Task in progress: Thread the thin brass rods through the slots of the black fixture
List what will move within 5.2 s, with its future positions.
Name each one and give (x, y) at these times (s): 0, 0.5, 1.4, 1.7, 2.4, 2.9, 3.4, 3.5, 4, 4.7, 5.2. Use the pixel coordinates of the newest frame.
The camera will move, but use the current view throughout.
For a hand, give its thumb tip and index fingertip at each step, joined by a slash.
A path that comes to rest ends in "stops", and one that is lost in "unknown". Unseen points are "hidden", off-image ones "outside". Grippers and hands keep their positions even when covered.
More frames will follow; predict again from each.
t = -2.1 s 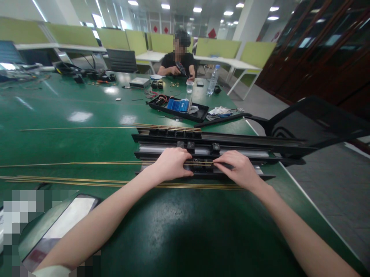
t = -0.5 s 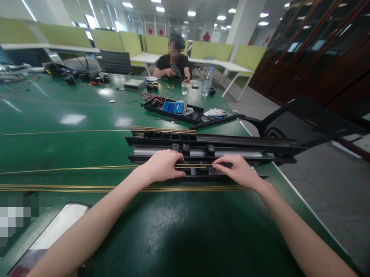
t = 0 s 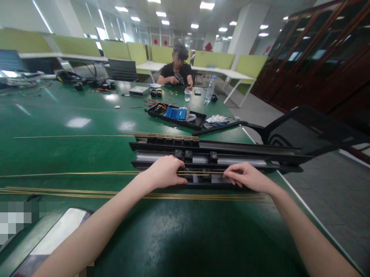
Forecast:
left hand: (187, 181)/(183, 171) (186, 183)/(183, 171) (186, 182)/(183, 171) (187, 183)/(183, 171) (186, 183)/(182, 172) (186, 183)/(183, 170) (194, 182)/(192, 169) (193, 182)/(191, 169) (190, 186)/(184, 171) stops
right hand: (224, 173)/(227, 181) (230, 175)/(230, 181) (238, 176)/(234, 179) (241, 176)/(238, 180) (220, 172)/(214, 168) (210, 174)/(211, 177) (211, 174)/(211, 175) (211, 174)/(211, 175) (213, 175)/(211, 176) (218, 174)/(216, 177) (222, 174)/(224, 181)

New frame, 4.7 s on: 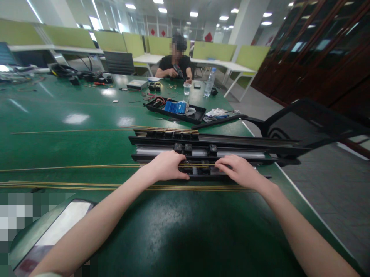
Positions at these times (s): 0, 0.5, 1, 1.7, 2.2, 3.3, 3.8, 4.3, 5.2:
right hand: (218, 165)/(215, 168) (222, 165)/(223, 172) (226, 165)/(229, 173) (232, 167)/(231, 172) (235, 167)/(231, 169) (242, 167)/(239, 170) (241, 157)/(240, 159) (211, 164)/(211, 167) (214, 165)/(213, 170)

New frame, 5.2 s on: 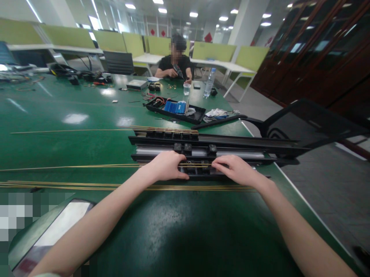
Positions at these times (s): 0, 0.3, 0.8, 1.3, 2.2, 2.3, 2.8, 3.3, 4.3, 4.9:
right hand: (213, 165)/(213, 170) (216, 165)/(216, 170) (218, 165)/(219, 170) (224, 165)/(224, 171) (230, 166)/(227, 168) (231, 166)/(228, 168) (234, 166)/(232, 169) (236, 166)/(235, 169) (244, 165)/(244, 169) (227, 161)/(221, 159)

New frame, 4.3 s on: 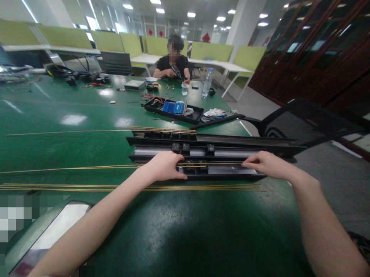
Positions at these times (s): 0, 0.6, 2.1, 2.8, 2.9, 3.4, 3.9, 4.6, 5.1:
right hand: (241, 164)/(242, 168) (224, 161)/(218, 159) (212, 165)/(212, 171) (218, 166)/(213, 167) (218, 166)/(214, 168) (220, 166)/(218, 167) (226, 166)/(225, 167) (233, 166)/(231, 167) (238, 167)/(236, 167)

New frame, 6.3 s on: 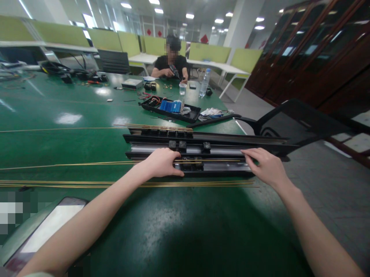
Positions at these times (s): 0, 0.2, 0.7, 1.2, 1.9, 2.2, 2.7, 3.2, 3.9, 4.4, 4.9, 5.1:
left hand: (185, 174)/(179, 158) (185, 174)/(180, 157) (187, 169)/(184, 160) (186, 171)/(185, 157) (178, 163)/(177, 165) (179, 162)/(177, 164) (182, 162)/(179, 164) (184, 165)/(182, 150) (185, 175)/(187, 156) stops
right hand: (246, 156)/(240, 152) (224, 162)/(219, 151) (201, 168)/(196, 147) (204, 169)/(199, 148) (209, 166)/(207, 164) (208, 165)/(206, 166) (207, 165)/(205, 166) (217, 160)/(214, 156) (211, 162)/(208, 162) (211, 162)/(208, 162) (215, 161)/(215, 166) (217, 161)/(217, 166)

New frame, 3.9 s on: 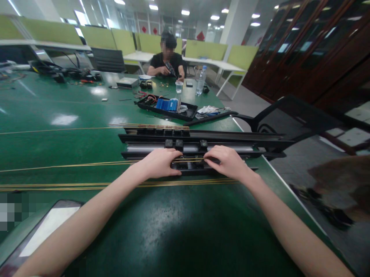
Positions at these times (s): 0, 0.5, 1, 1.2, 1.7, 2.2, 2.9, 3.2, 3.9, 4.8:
right hand: (207, 160)/(205, 160) (207, 159)/(204, 160) (211, 158)/(211, 164) (213, 158)/(214, 164) (217, 159)/(217, 163) (223, 159)/(221, 163) (230, 160)/(229, 163) (234, 160)/(234, 163) (236, 160)/(236, 164) (237, 160)/(237, 163)

